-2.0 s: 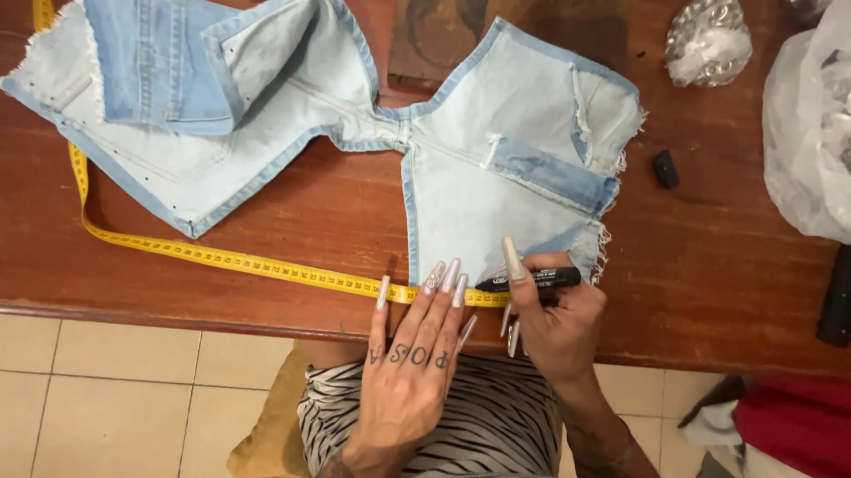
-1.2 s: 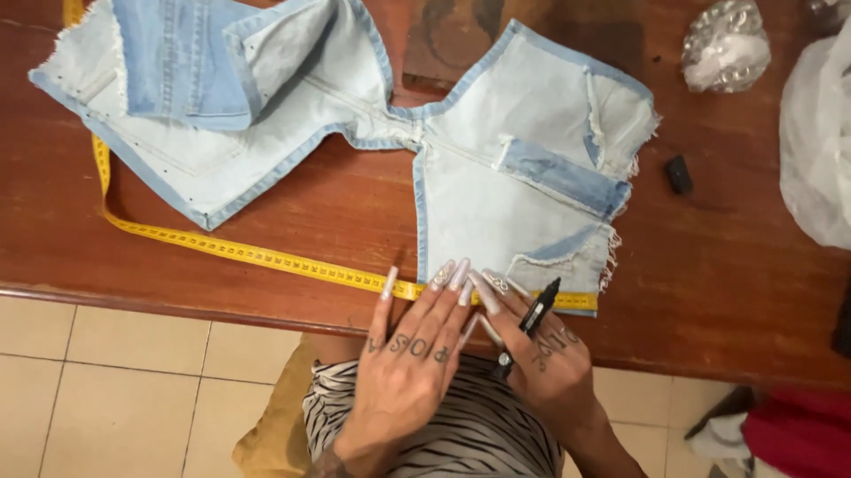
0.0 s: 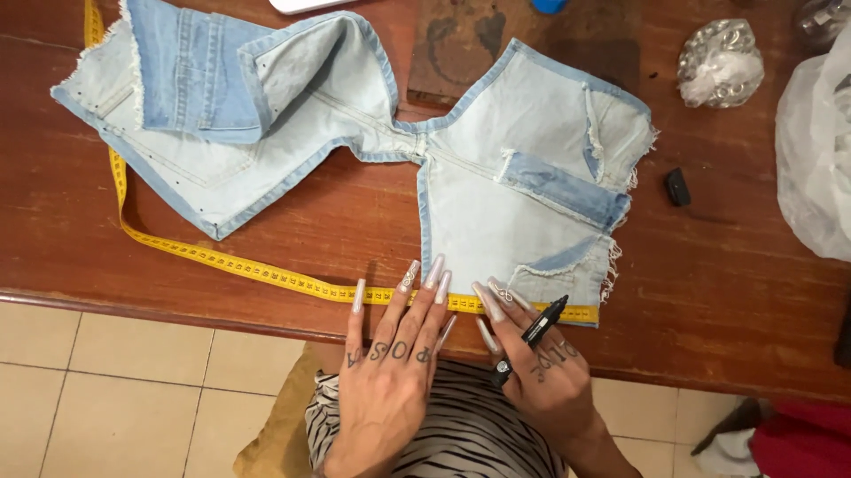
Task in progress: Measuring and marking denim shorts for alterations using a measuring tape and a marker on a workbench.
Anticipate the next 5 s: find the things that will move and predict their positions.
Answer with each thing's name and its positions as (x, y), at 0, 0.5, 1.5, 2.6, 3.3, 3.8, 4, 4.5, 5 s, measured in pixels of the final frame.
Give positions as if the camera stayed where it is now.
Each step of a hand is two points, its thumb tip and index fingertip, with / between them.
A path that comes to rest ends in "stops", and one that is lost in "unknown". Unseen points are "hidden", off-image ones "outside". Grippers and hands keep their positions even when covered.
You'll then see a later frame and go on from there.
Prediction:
black marker: (533, 336) (549, 338) (570, 294) (507, 293) (501, 326) (512, 328) (543, 326) (526, 287) (497, 288)
left hand: (439, 335)/(442, 298) (432, 338)/(442, 296) (436, 342)/(444, 292) (432, 342)/(444, 297) (419, 334)/(427, 293) (412, 335)/(420, 295) stops
right hand: (510, 340)/(492, 312) (490, 342)/(507, 313) (576, 279)/(560, 282) (498, 279)/(494, 287) (469, 340)/(472, 310) (489, 337)/(487, 307) (513, 340)/(519, 308) (551, 280)/(520, 276) (496, 273)/(489, 281)

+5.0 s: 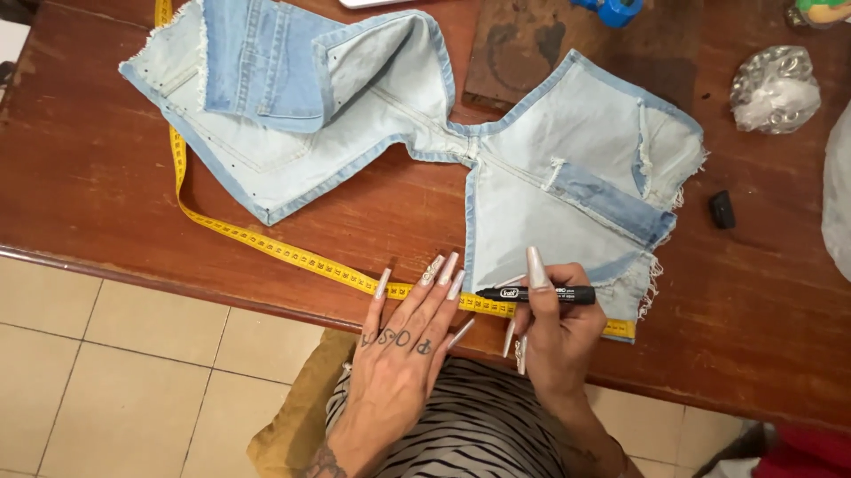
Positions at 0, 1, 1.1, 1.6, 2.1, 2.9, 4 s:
right hand: (537, 279)/(527, 286) (548, 278)/(536, 283) (544, 275)/(533, 282) (534, 276)/(527, 283) (528, 277)/(524, 282) (520, 275)/(515, 285) (516, 281)/(512, 288)

